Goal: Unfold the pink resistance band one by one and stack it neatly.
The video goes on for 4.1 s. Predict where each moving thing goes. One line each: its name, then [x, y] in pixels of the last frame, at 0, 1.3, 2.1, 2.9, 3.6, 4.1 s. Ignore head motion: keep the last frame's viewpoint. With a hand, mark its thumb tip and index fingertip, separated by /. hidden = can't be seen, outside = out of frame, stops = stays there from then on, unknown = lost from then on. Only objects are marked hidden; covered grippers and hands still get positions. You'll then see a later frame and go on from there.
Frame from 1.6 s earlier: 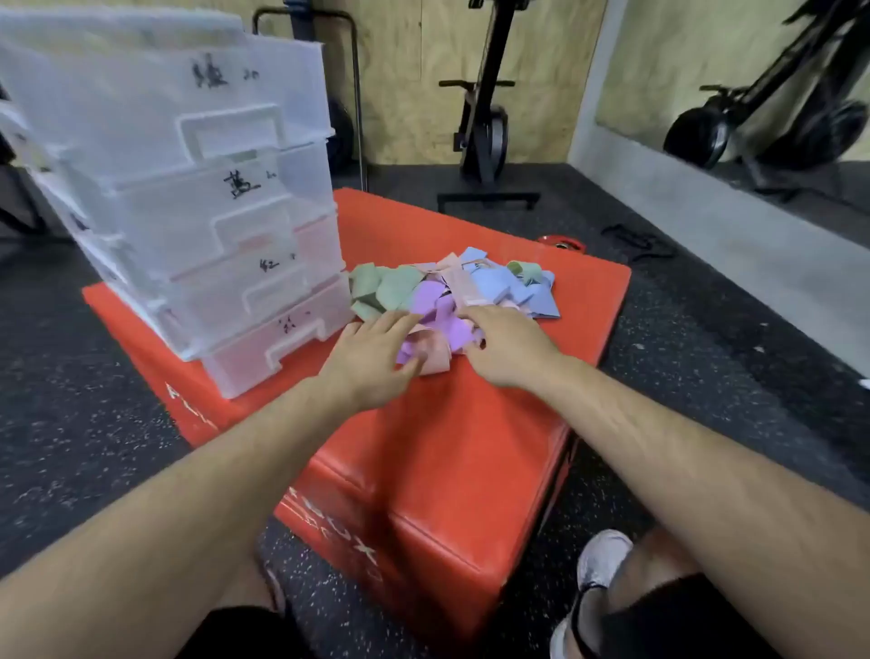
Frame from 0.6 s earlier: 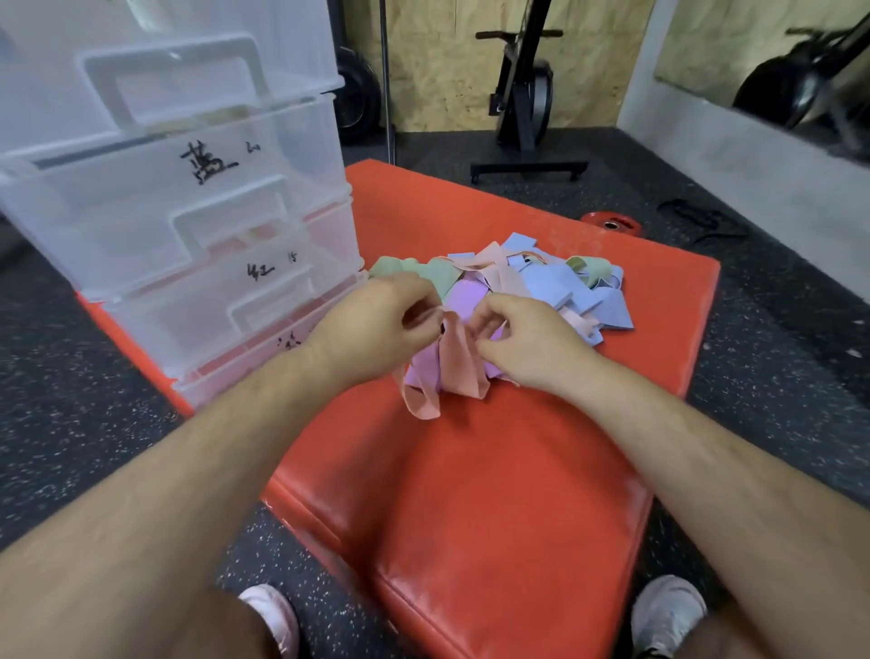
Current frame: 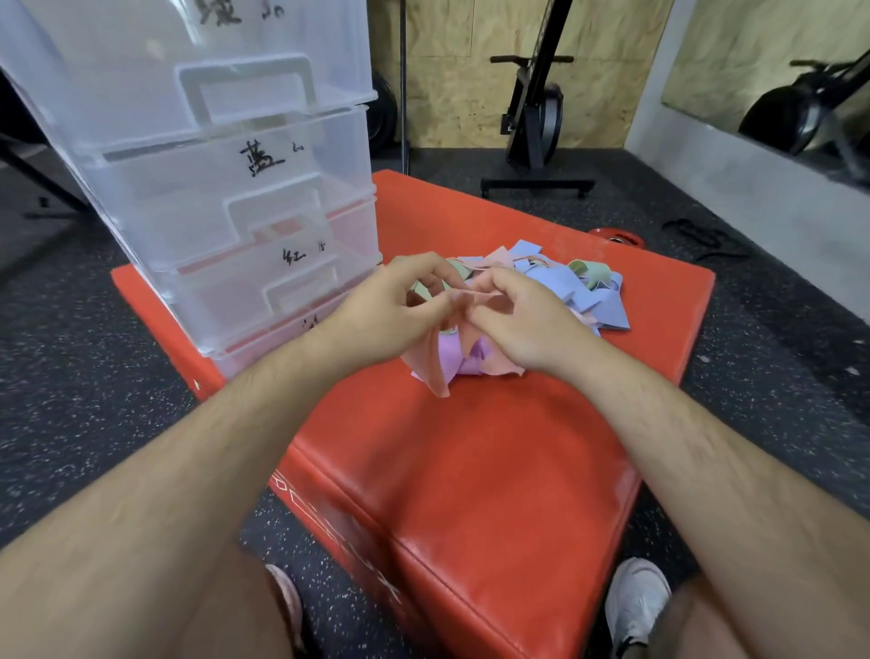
pink resistance band: [442, 340] [471, 393] [465, 431] stops
left hand: [466, 293]/[462, 295] [430, 410]/[416, 393] [404, 377]/[414, 361] [361, 405]/[344, 411] [352, 421]/[351, 422] [471, 360]/[474, 353]
right hand: [466, 310]/[466, 296] [465, 388]/[473, 378] [408, 399]/[419, 380] [531, 439]/[533, 425] [563, 439]/[573, 433] [532, 354]/[528, 342]

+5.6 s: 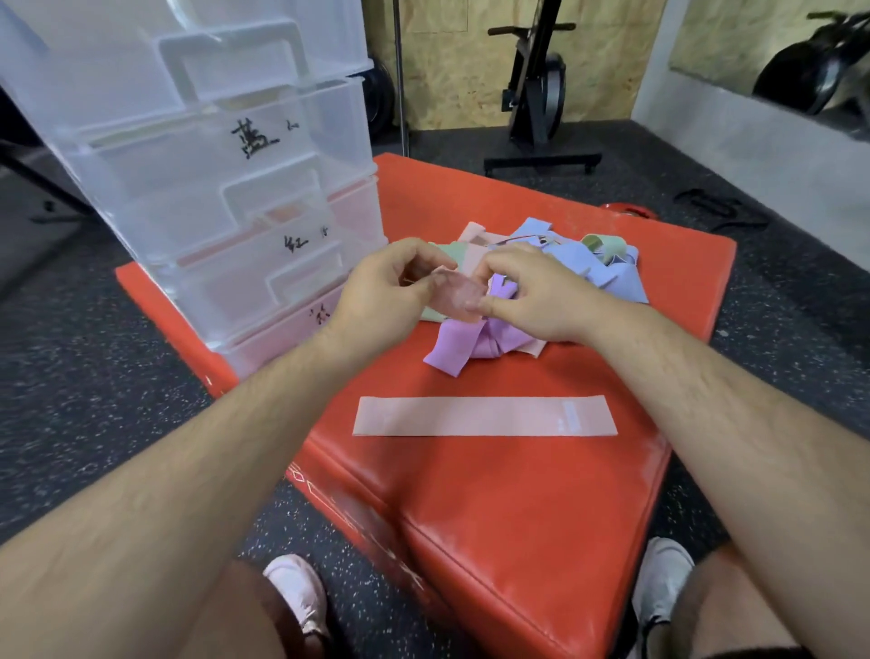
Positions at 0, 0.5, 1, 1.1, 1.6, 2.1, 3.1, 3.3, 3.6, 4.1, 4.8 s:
pink resistance band: [459, 292] [464, 306] [500, 358] [503, 373] [485, 419] stops
pink resistance band: hidden hidden hidden hidden [534, 323] [534, 323] [527, 310] [526, 287] [520, 253] [494, 224] [508, 249]
left hand: [439, 278]/[453, 270] [385, 300]/[390, 287] [372, 358]/[383, 342] [375, 372]/[388, 364] [367, 406]/[377, 402] [367, 404]/[373, 402] [518, 334]/[497, 323] [516, 299]/[497, 281] [518, 246]/[511, 247] [484, 211]/[474, 227] [452, 254]/[431, 196]
right hand: [467, 307]/[482, 299] [520, 315]/[540, 309] [570, 355]/[586, 346] [583, 370]/[589, 354] [592, 408]/[585, 396] [577, 405]/[580, 402] [542, 282]/[516, 281] [551, 254]/[523, 242] [553, 222]/[525, 205] [506, 248]/[511, 227] [560, 191]/[542, 179]

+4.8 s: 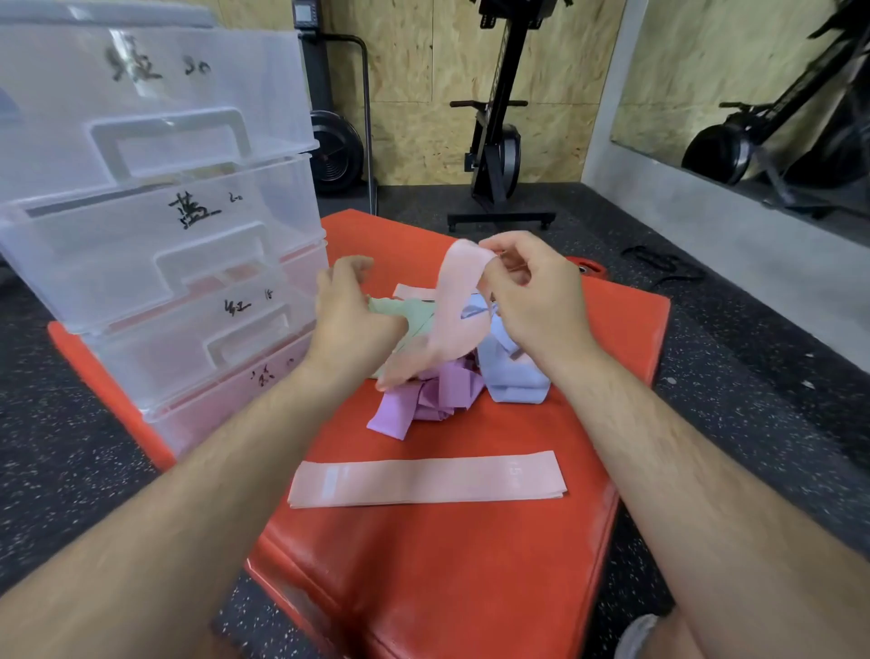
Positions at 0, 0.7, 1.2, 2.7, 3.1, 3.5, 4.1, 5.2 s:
pink resistance band: [449, 315] [432, 336] [419, 366] [443, 367] [430, 383] [419, 381] [379, 440] [413, 479]
left hand: [396, 318]/[376, 262] [426, 273]/[433, 276] [367, 300]/[365, 274] [436, 320]/[423, 307] [430, 344]/[434, 301] [410, 313]/[399, 308] [351, 348]/[365, 342] [311, 385]/[317, 377]
right hand: [496, 263]/[478, 251] [459, 321]/[444, 306] [455, 311]/[450, 310] [467, 285]/[480, 266] [452, 319]/[442, 305] [440, 327]/[437, 324] [383, 364]/[369, 327] [501, 437]/[489, 403]

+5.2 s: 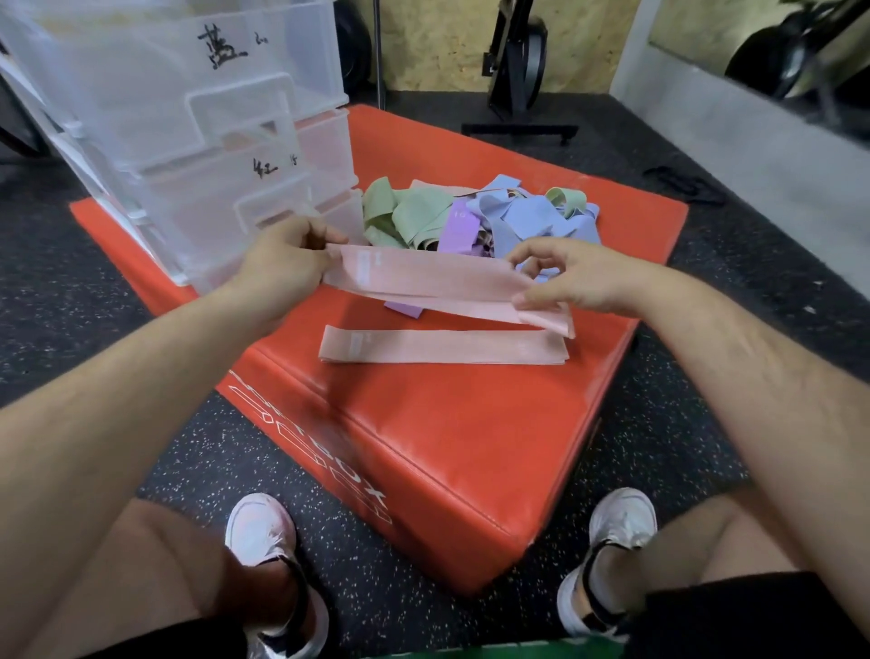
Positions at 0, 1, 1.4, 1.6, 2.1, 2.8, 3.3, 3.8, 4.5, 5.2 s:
pink resistance band: [446, 283] [444, 345] [446, 345] [458, 345] stops
pink resistance band: [549, 249] [549, 249] [549, 249] [549, 249] [543, 240] [536, 228] [508, 159] [481, 186] [430, 231] [417, 242]
left hand: [337, 251]/[344, 241] [331, 328]/[339, 324] [342, 338]/[337, 335] [357, 323]/[360, 322] [511, 281]/[512, 270] [511, 248]/[515, 227] [481, 114]/[478, 111] [467, 168]/[427, 100] [414, 162]/[412, 175] [358, 190]/[348, 192]
right hand: [514, 303]/[505, 272] [552, 348]/[549, 341] [547, 348]/[544, 342] [537, 326]/[537, 328] [551, 262]/[536, 266] [557, 223]/[540, 214] [519, 101]/[528, 68] [469, 124]/[488, 92] [429, 179]/[424, 167] [467, 284]/[484, 263]

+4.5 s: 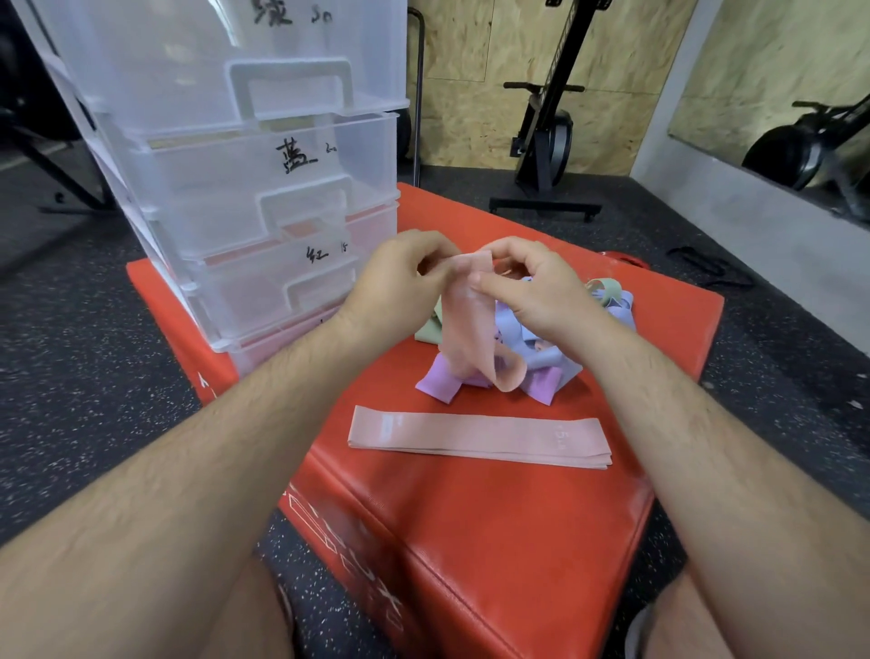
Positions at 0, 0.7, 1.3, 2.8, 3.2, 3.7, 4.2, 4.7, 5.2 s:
pink resistance band: [472, 323] [457, 333] [483, 401] [489, 435] stops
pink resistance band: hidden hidden [569, 329] [566, 315] [569, 289] [553, 256] [475, 342] [445, 370] [432, 379]
left hand: [462, 261]/[459, 272] [404, 283]/[396, 286] [375, 369]/[359, 377] [567, 337]/[563, 331] [563, 315]/[554, 302] [540, 224]/[532, 199] [460, 292]/[455, 255] [419, 297]/[424, 291] [379, 326]/[390, 319]
right hand: [475, 276]/[471, 265] [506, 378]/[525, 358] [593, 428]/[591, 416] [576, 338]/[556, 334] [583, 303]/[567, 295] [593, 232]/[566, 191] [483, 303]/[488, 287] [450, 332]/[433, 315] [416, 375]/[433, 371]

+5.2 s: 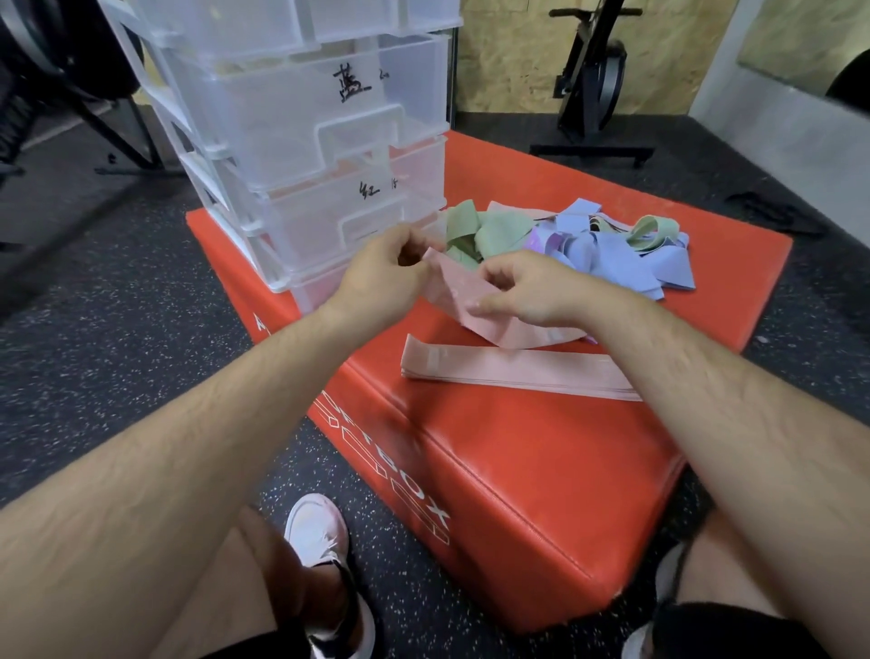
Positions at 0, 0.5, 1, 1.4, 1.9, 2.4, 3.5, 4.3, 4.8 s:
pink resistance band: [483, 310] [521, 312] [529, 363] [529, 371] [533, 360] stops
pink resistance band: [522, 212] [522, 212] [522, 212] [522, 212] [522, 212] [522, 212] [521, 209] [583, 136] [565, 272]
left hand: [431, 259]/[442, 251] [409, 275]/[417, 261] [416, 337]/[422, 327] [423, 347]/[417, 344] [517, 285]/[515, 276] [548, 220]/[544, 203] [529, 225]/[520, 214] [548, 166]/[537, 131] [578, 169]/[576, 131]
right hand: [466, 308]/[482, 305] [594, 337]/[619, 326] [639, 370]/[636, 345] [635, 378]/[629, 378] [577, 289]/[564, 283] [570, 201]/[551, 201] [546, 217]/[526, 217] [620, 101]/[590, 81] [639, 181]/[616, 130]

